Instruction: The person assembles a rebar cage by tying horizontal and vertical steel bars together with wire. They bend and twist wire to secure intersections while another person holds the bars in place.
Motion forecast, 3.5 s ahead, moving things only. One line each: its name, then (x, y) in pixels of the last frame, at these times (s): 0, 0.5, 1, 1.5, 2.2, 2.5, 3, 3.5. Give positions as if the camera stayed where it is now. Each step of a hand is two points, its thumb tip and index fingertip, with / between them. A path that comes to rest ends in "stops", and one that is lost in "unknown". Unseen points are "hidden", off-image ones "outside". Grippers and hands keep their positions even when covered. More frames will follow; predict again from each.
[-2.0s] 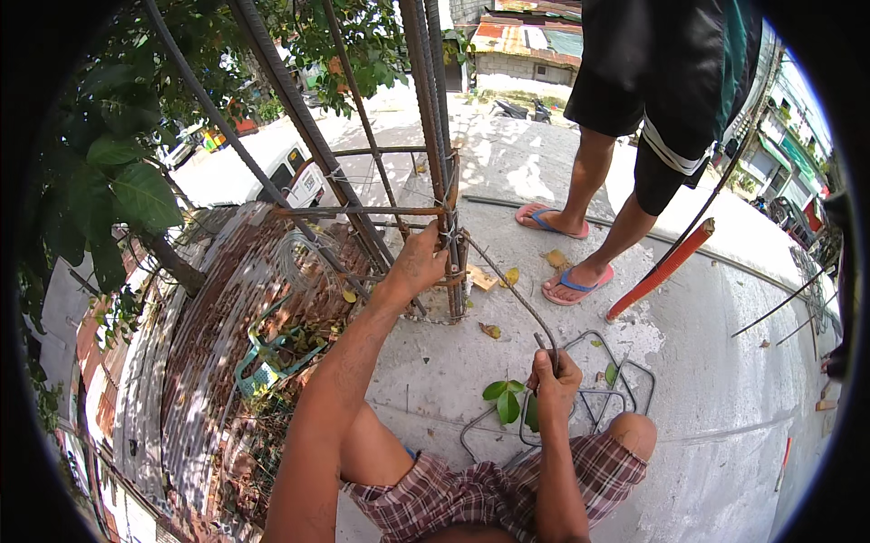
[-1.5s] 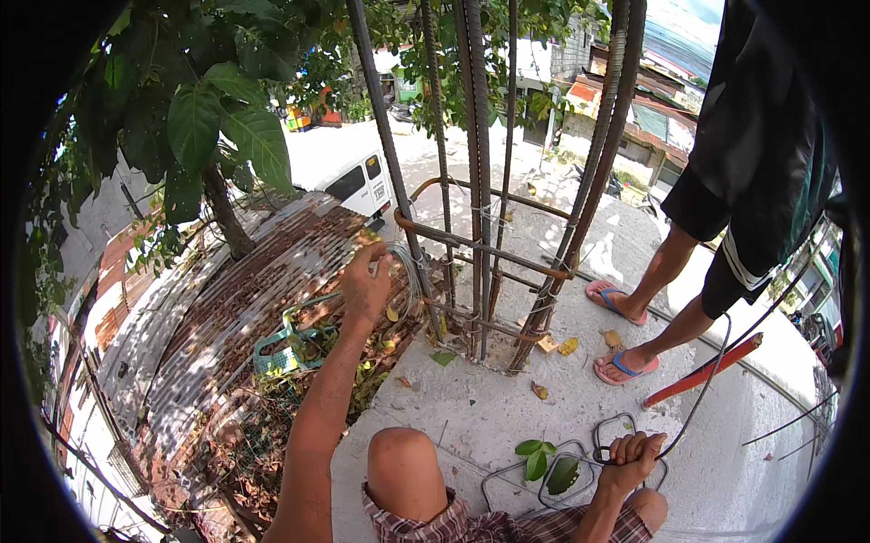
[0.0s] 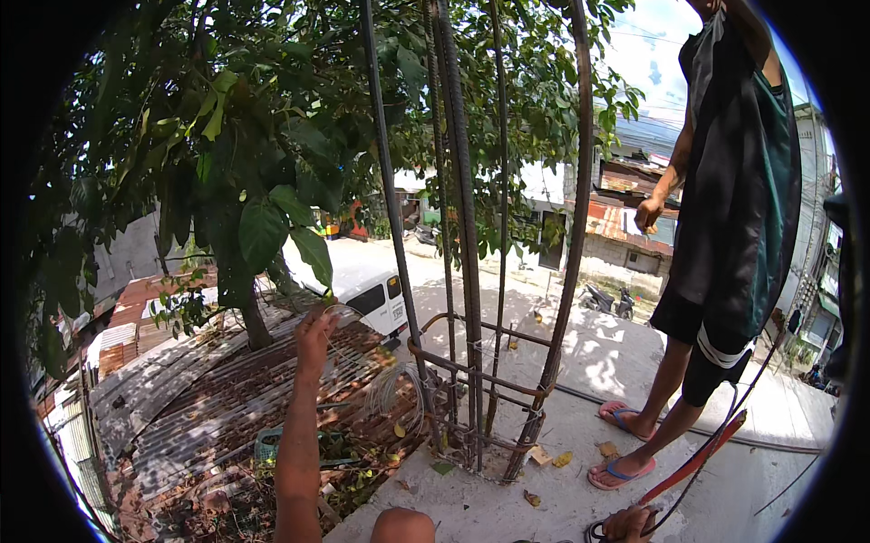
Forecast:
bent steel tying hook: (700, 464) (531, 461) hidden hidden hidden hidden hidden hidden
folded silver tie wire: (330, 307) hidden hidden hidden hidden outside hidden hidden
left hand: (327, 316)/(334, 311) (515, 417)/(517, 442) (645, 447)/(643, 442) (829, 173)/(832, 203) unknown
right hand: (640, 506)/(631, 526) (529, 504)/(525, 499) (679, 482)/(665, 491) unknown

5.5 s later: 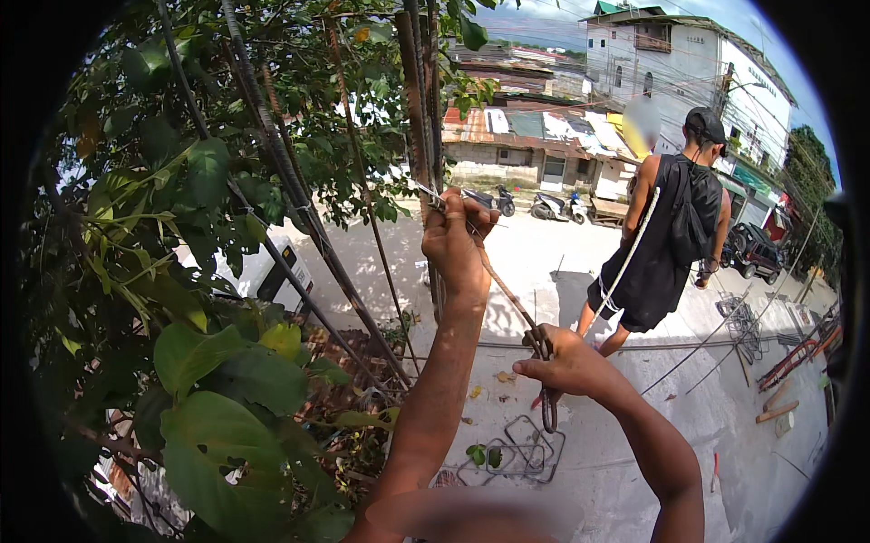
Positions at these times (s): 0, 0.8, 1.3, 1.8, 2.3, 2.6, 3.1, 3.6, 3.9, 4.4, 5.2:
bent steel tying hook: (523, 315) (552, 269) (589, 182) (521, 252) (534, 208) (537, 171) (451, 279) (487, 36) (535, 132) (475, 276) (519, 365)
folded silver tie wire: (432, 197) (437, 180) (428, 176) (421, 165) (430, 176) (426, 172) (434, 162) (431, 179) (430, 195) (403, 191) (382, 182)
left hand: (451, 196)/(457, 189) (445, 186)/(473, 173) (456, 165)/(468, 161) (411, 143)/(374, 135) outside/(395, 37) (406, 0)/(394, 39) (409, 2)/(411, 39) outside/(439, 24) (405, 1)/(447, 28) (423, 66)/(419, 66) (426, 194)/(420, 178)
right hand: (527, 350)/(528, 343) (608, 305)/(582, 355) (634, 201)/(634, 234) (545, 280)/(545, 305) (591, 242)/(592, 223) (623, 188)/(620, 176) (468, 359)/(473, 356) (523, 22)/(564, 21) (584, 118)/(595, 146) (497, 314)/(468, 333) (512, 381)/(512, 390)

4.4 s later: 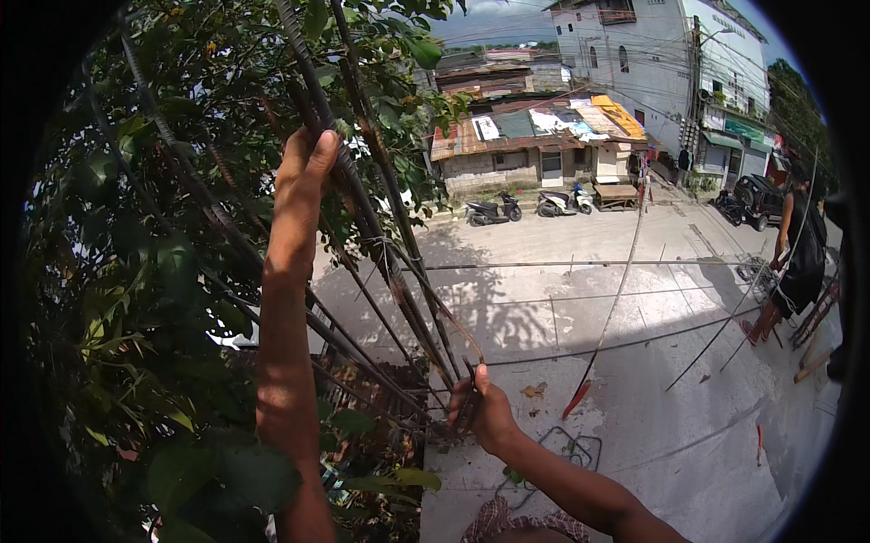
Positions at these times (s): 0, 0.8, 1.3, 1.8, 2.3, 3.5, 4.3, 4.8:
bent steel tying hook: (455, 330) (525, 405) (594, 473) (629, 507) (536, 477) (526, 494) (525, 448) (569, 437)
folded silver tie wire: hidden hidden hidden hidden hidden hidden (521, 474) (546, 462)
left hand: (327, 132)/(335, 126) (382, 259)/(375, 241) (371, 294)/(363, 275) (343, 407)/(345, 401) (392, 446)/(390, 437) (395, 427)/(392, 431) (523, 471)/(521, 470) (533, 438)/(537, 435)
right hand: (483, 367)/(458, 389) (520, 422)/(520, 431) outside (626, 515)/(628, 518) (529, 482)/(531, 486) (515, 508)/(518, 512) (532, 479)/(528, 483) (577, 461)/(574, 465)

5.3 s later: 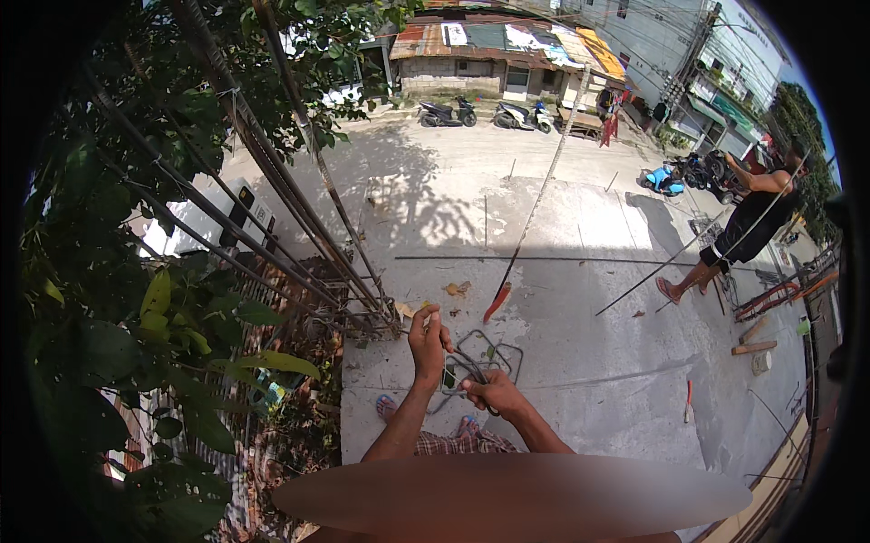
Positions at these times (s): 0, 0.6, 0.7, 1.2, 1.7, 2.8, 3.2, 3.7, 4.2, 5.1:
bent steel tying hook: (469, 364) (512, 351) (519, 336) (525, 344) (509, 345) (511, 326) (498, 335) (506, 364) (497, 350) (488, 369)
folded silver tie wire: (452, 366) (470, 370) (484, 366) hidden hidden (471, 329) (469, 339) (483, 383) (474, 381) (469, 378)
left hand: (437, 318)/(442, 312) (448, 376)/(458, 369) (464, 371)/(473, 361) (478, 356)/(484, 347) (434, 305)/(446, 301) (466, 318)/(469, 305) (455, 320)/(475, 340) (475, 348)/(476, 384) (485, 377)/(477, 397) (466, 365)/(472, 361)
right hand: (466, 382)/(464, 391) (517, 379)/(526, 377) (517, 372)/(523, 373) (517, 371)/(517, 381) (483, 374)/(477, 381) (487, 365)/(486, 382) (490, 377)/(488, 384) (508, 394)/(513, 409) (496, 391)/(504, 397) (475, 392)/(476, 401)

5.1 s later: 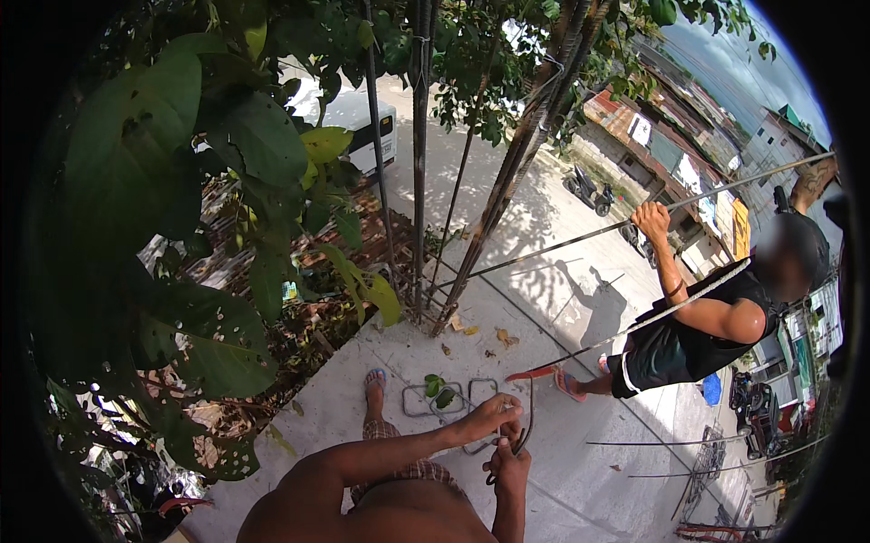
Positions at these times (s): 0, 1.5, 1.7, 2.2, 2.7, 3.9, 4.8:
bent steel tying hook: (527, 428) (516, 445) (507, 443) (510, 425) (526, 422) (512, 401) (491, 385)
folded silver tie wire: (508, 424) (425, 404) (423, 415) (437, 397) (374, 393) (353, 245) (374, 242)
left hand: (518, 412)/(518, 412) (523, 526)/outside (657, 516)/(655, 503) (441, 412)/(443, 401) (364, 399)/(366, 398) (348, 256)/(359, 255) (370, 246)/(377, 252)
right hand: (505, 437)/(497, 444) (502, 463)/(498, 468) (492, 458)/(489, 463) (498, 451)/(495, 454) (515, 437)/(512, 437) (502, 423)/(504, 420) (485, 405)/(488, 402)

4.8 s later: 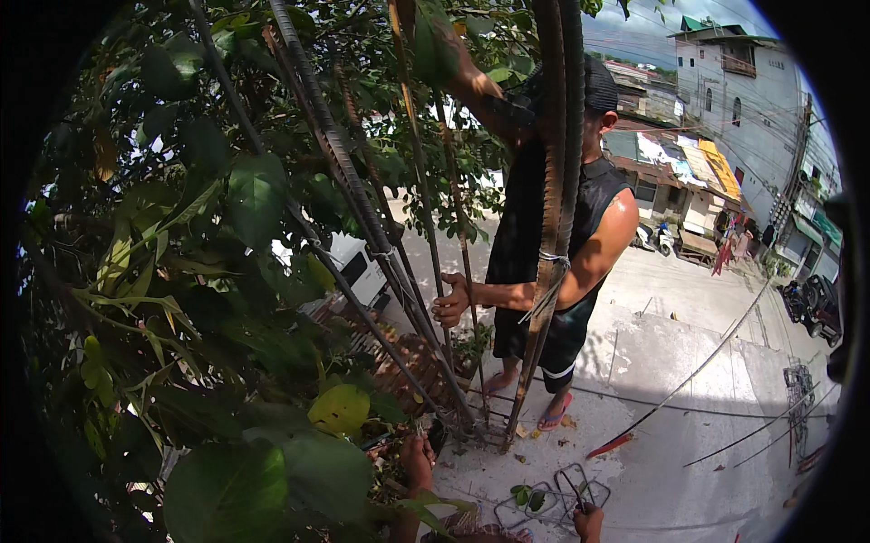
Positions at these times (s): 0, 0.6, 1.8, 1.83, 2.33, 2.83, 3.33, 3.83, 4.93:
bent steel tying hook: (576, 491) (573, 501) (535, 507) (536, 509) (564, 501) (534, 444) (497, 421) (484, 432) (504, 457)
folded silver tie wire: (419, 432) (404, 440) (394, 436) (397, 438) hidden hidden hidden hidden hidden
left hand: (417, 437)/(425, 439) (408, 451)/(416, 448) (399, 453)/(399, 442) (401, 456)/(402, 446) (385, 421)/(390, 417) (382, 307)/(388, 304) (441, 352)/(431, 336) (456, 335)/(450, 327) (444, 340)/(452, 337)
right hand: (577, 511)/(579, 506) (580, 518)/(582, 515) (547, 518)/(547, 510) (548, 520)/(548, 511) (578, 519)/(581, 519) (548, 479)/(551, 485) (495, 441)/(499, 449) (488, 452)/(494, 460) (506, 483)/(511, 490)

